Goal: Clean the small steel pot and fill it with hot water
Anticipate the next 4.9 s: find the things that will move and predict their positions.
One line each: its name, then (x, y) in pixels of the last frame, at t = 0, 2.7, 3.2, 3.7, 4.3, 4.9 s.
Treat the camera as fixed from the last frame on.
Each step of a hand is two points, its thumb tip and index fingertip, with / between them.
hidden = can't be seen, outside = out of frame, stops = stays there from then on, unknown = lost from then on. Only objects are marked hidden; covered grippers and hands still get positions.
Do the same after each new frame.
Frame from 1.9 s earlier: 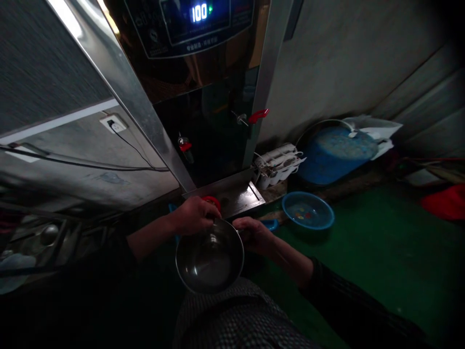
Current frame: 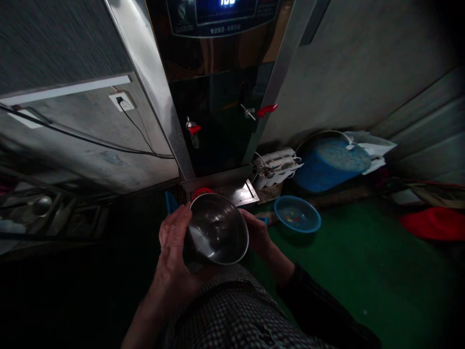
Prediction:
small steel pot with handle: (216, 229) (237, 182) (234, 178) (230, 177) (227, 188) (230, 190)
right hand: (241, 213)/(234, 219) (242, 191)/(241, 195) (239, 188)/(237, 192) (234, 194)/(234, 196) (239, 197)/(236, 203) (239, 202)/(237, 207)

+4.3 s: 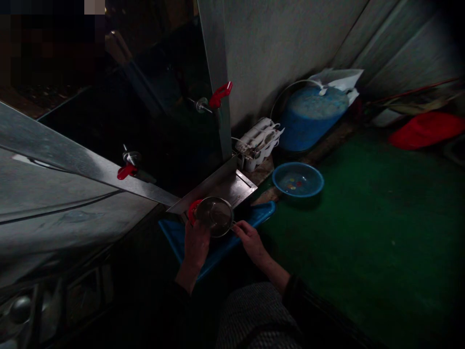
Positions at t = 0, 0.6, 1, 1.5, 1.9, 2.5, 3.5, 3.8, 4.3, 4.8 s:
small steel pot with handle: (215, 216) (219, 219) (218, 226) (220, 220) (222, 222) (227, 229) (222, 234) (229, 232) (240, 221) (233, 233)
right hand: (234, 226)/(234, 230) (237, 234)/(237, 237) (237, 234)/(238, 240) (238, 239)/(237, 241) (241, 238)/(242, 242) (225, 264)/(223, 265) (226, 266)/(229, 278) (234, 268)/(230, 276) (242, 254)/(241, 262) (237, 262)/(242, 273)

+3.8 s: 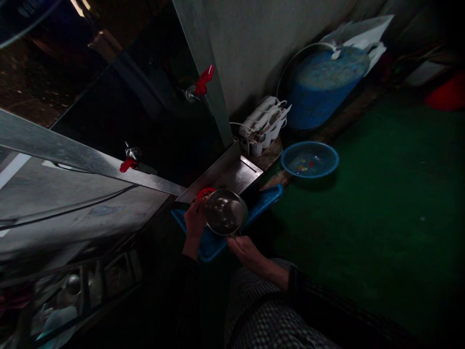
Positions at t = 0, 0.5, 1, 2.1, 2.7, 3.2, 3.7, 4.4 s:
small steel pot with handle: (226, 212) (236, 202) (230, 213) (232, 184) (219, 193) (208, 196) (206, 200) (204, 229)
left hand: (207, 204)/(210, 203) (203, 212)/(210, 226) (206, 209)/(206, 203) unknown
right hand: (230, 242)/(228, 250) (238, 230)/(238, 237) (233, 237)/(239, 246) (236, 195)/(236, 200) (228, 200)/(233, 204) (222, 198)/(227, 203) (221, 198)/(226, 202) (222, 219)/(227, 216)

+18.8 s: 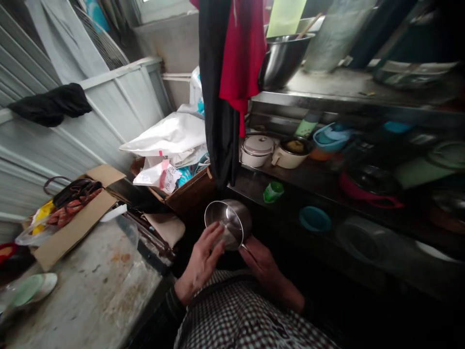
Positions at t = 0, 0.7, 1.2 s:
white paper tissue: (226, 237) (224, 208) hidden
left hand: (222, 244)/(226, 229) (213, 227)/(226, 226) (238, 255)/(250, 245)

